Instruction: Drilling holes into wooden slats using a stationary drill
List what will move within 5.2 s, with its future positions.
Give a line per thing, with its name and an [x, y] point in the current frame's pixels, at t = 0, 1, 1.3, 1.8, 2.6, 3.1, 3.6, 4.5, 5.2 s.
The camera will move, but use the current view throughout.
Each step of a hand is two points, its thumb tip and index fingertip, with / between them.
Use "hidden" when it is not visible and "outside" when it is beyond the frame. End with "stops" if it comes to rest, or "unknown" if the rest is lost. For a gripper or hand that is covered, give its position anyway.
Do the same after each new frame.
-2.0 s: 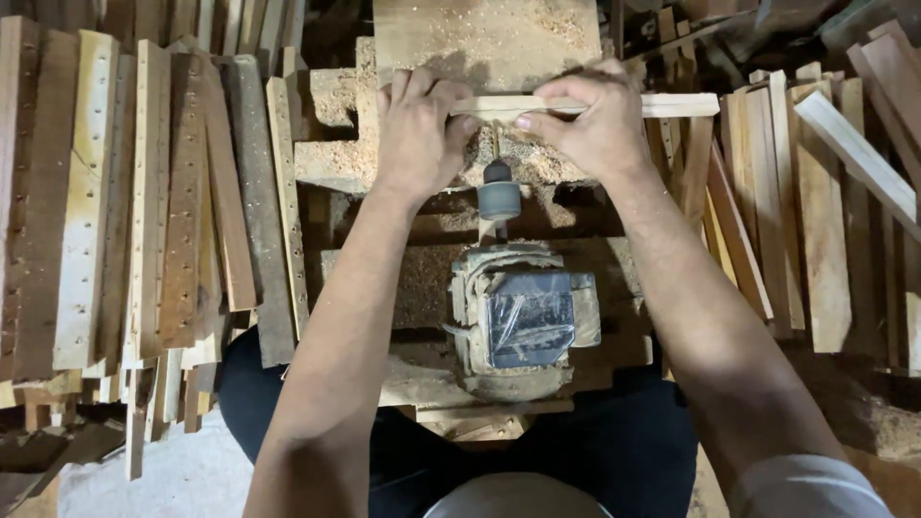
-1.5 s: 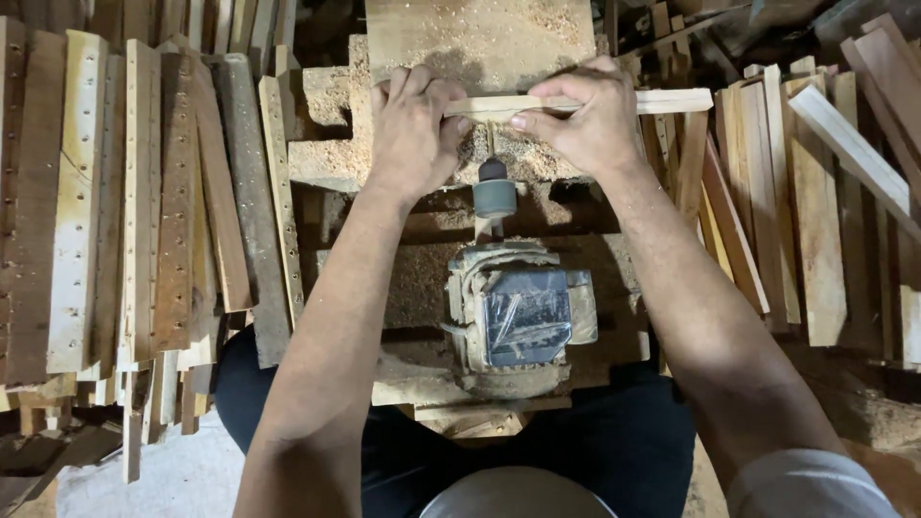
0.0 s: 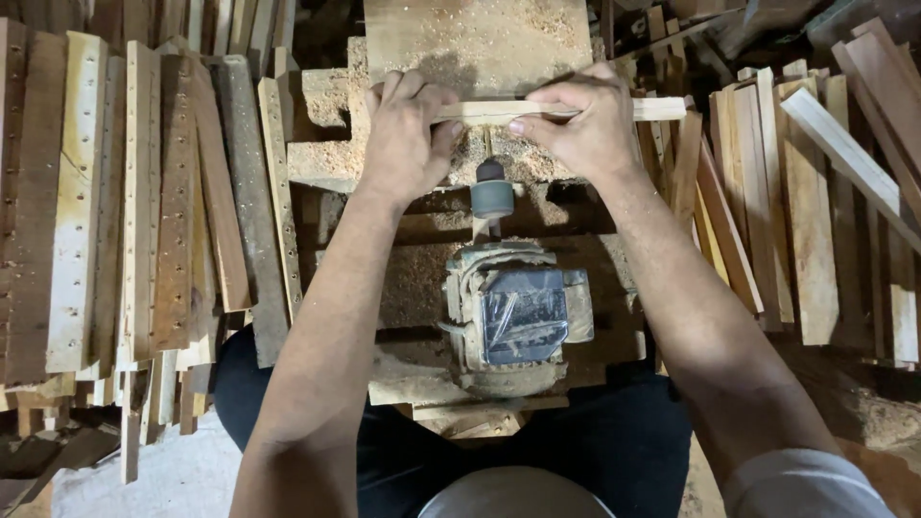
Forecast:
pale wooden slat with a row of holes: [551, 111] [531, 108] [529, 113] [509, 106] [505, 108] [481, 107] [480, 111] [459, 110] [448, 111]
left hand: [452, 128]/[454, 106] [457, 124]/[452, 104] [458, 129]/[452, 105] [465, 120]/[446, 98] [461, 121]/[443, 100] [468, 118]/[455, 96] [464, 124]/[455, 101] [456, 122]/[448, 99] [446, 121]/[441, 104]

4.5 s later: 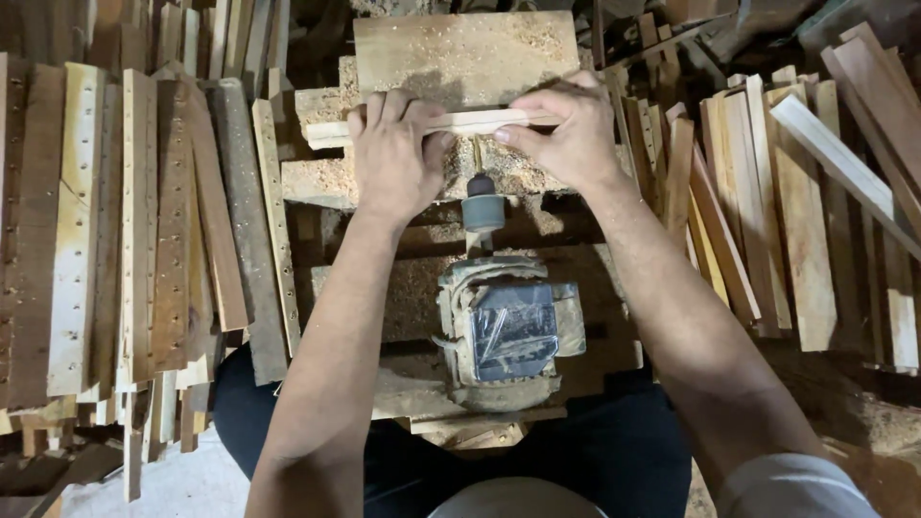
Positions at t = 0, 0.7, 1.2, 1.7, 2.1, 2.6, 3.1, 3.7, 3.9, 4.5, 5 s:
pale wooden slat with a row of holes: [448, 125] [437, 127] [421, 127] [418, 131] [399, 126] [398, 130] [396, 136] [371, 133] [373, 134] [373, 138] [351, 133]
right hand: [502, 137]/[516, 101] [498, 131]/[509, 96] [500, 137]/[511, 104] [500, 139]/[510, 111] [500, 131]/[506, 100] [499, 136]/[505, 105] [500, 145]/[508, 114] [495, 135]/[497, 107] [494, 135]/[496, 109] [497, 142]/[501, 111] [492, 134]/[488, 109]

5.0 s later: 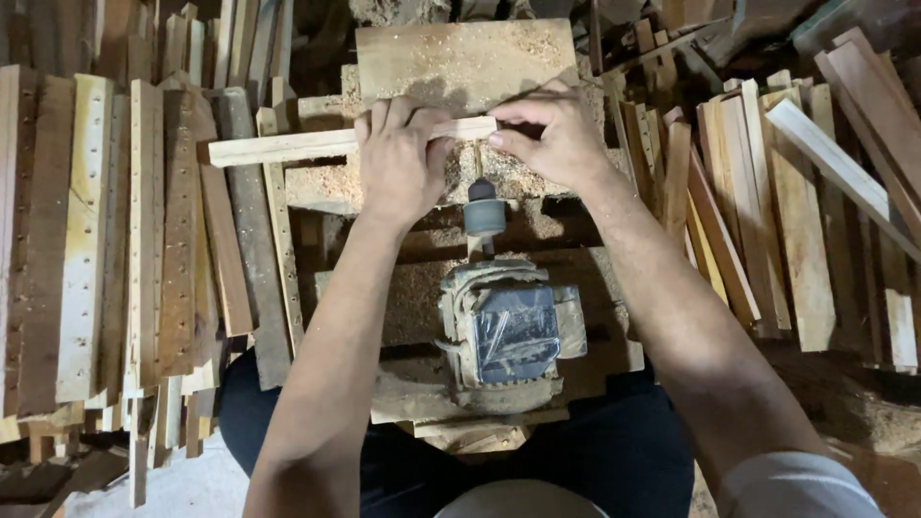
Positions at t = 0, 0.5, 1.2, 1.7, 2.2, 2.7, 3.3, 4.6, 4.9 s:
pale wooden slat with a row of holes: [354, 141] [354, 145] [353, 147] [464, 116] [569, 118] [586, 118] [588, 124] [566, 128] [545, 121]
left hand: [449, 140]/[446, 120] [450, 145]/[445, 127] [450, 148]/[447, 132] [400, 129]/[404, 131] [464, 135]/[466, 117] [461, 137]/[463, 125] [451, 145]/[464, 133] [455, 147]/[450, 132] [436, 143]/[427, 125]
right hand: [493, 140]/[489, 116] [494, 146]/[493, 117] [496, 151]/[496, 121] [555, 113]/[576, 67] [498, 136]/[522, 114] [512, 138]/[532, 112] [511, 144]/[535, 120] [490, 144]/[509, 119] [519, 135]/[541, 110]

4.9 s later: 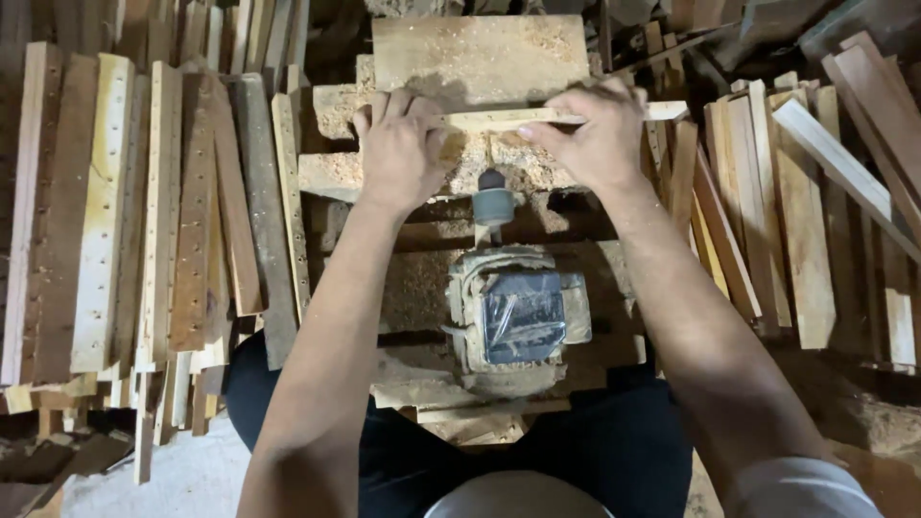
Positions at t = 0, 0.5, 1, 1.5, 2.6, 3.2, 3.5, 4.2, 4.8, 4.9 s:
pale wooden slat with a row of holes: [550, 115] [552, 118] [548, 123] [529, 119] [507, 120] [504, 122] [501, 121] [479, 124] [465, 121] [465, 120]
left hand: [442, 135]/[434, 116] [437, 141]/[443, 120] [450, 137]/[443, 128] [459, 135]/[446, 116] [462, 127]/[448, 116] [459, 131]/[446, 120] [456, 132]/[443, 122] [465, 129]/[454, 116] [471, 132]/[427, 120] [455, 133]/[437, 112]
right hand: [524, 128]/[547, 104] [521, 133]/[544, 107] [518, 137]/[543, 114] [496, 134]/[520, 109] [507, 133]/[529, 108] [504, 135]/[527, 112] [505, 136]/[529, 110] [510, 131]/[535, 110] [514, 125]/[527, 94] [510, 124]/[525, 99]

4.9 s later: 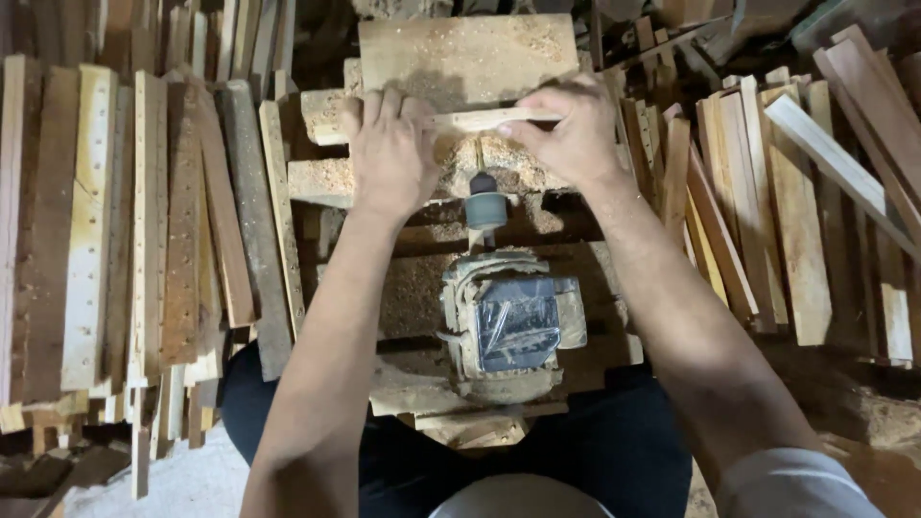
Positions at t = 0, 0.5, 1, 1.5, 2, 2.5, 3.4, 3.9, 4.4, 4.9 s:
pale wooden slat with a row of holes: [458, 122] [447, 127] [442, 131] [419, 131] [420, 134] [397, 128] [399, 137] [376, 136] [376, 139] [357, 140]
left hand: [447, 136]/[429, 115] [451, 135]/[433, 120] [447, 137]/[435, 128] [456, 131]/[446, 117] [456, 136]/[444, 124] [461, 129]/[443, 110] [452, 138]/[447, 127] [450, 130]/[445, 119] [451, 136]/[444, 125] [458, 121]/[448, 117]
right hand: [503, 126]/[518, 100] [499, 131]/[513, 109] [497, 136]/[513, 115] [503, 133]/[513, 112] [503, 139]/[515, 114] [503, 132]/[507, 107] [505, 137]/[509, 117] [498, 135]/[499, 116] [500, 139]/[505, 118] [495, 134]/[492, 107]

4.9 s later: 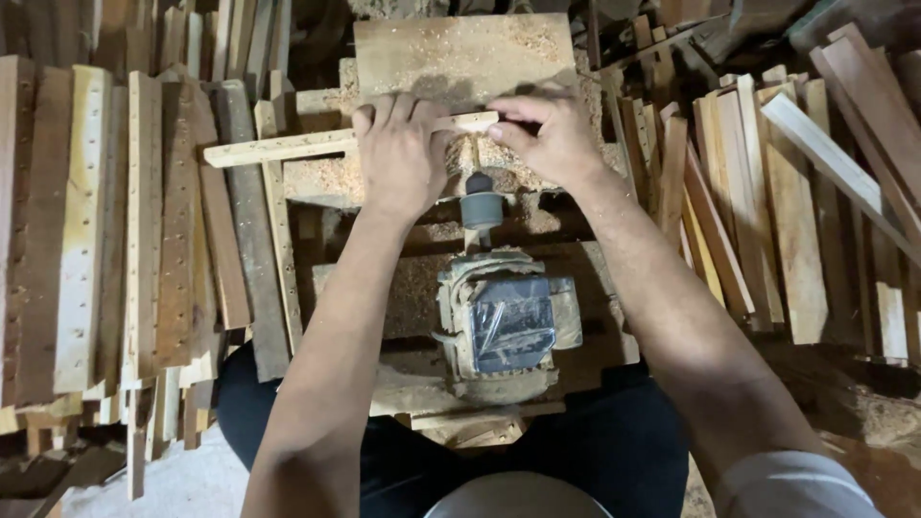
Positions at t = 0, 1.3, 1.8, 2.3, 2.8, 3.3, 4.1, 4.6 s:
pale wooden slat with a row of holes: [353, 140] [341, 145] [157, 157] outside stops
plain pale wooden slat: hidden hidden hidden hidden hidden hidden [699, 232] [732, 215]
left hand: [455, 120]/[444, 115] [348, 154]/[319, 143] [209, 275]/[149, 247] [9, 319]/outside outside [452, 205]/[432, 161] [724, 315]/[678, 291] [730, 329]/[688, 291]
right hand: [492, 133]/[488, 106] [499, 120]/[494, 90] [136, 157]/[177, 151] outside/[27, 182] outside/[8, 216] [503, 159]/[506, 156] [697, 234]/[695, 244] [722, 212]/[719, 212]

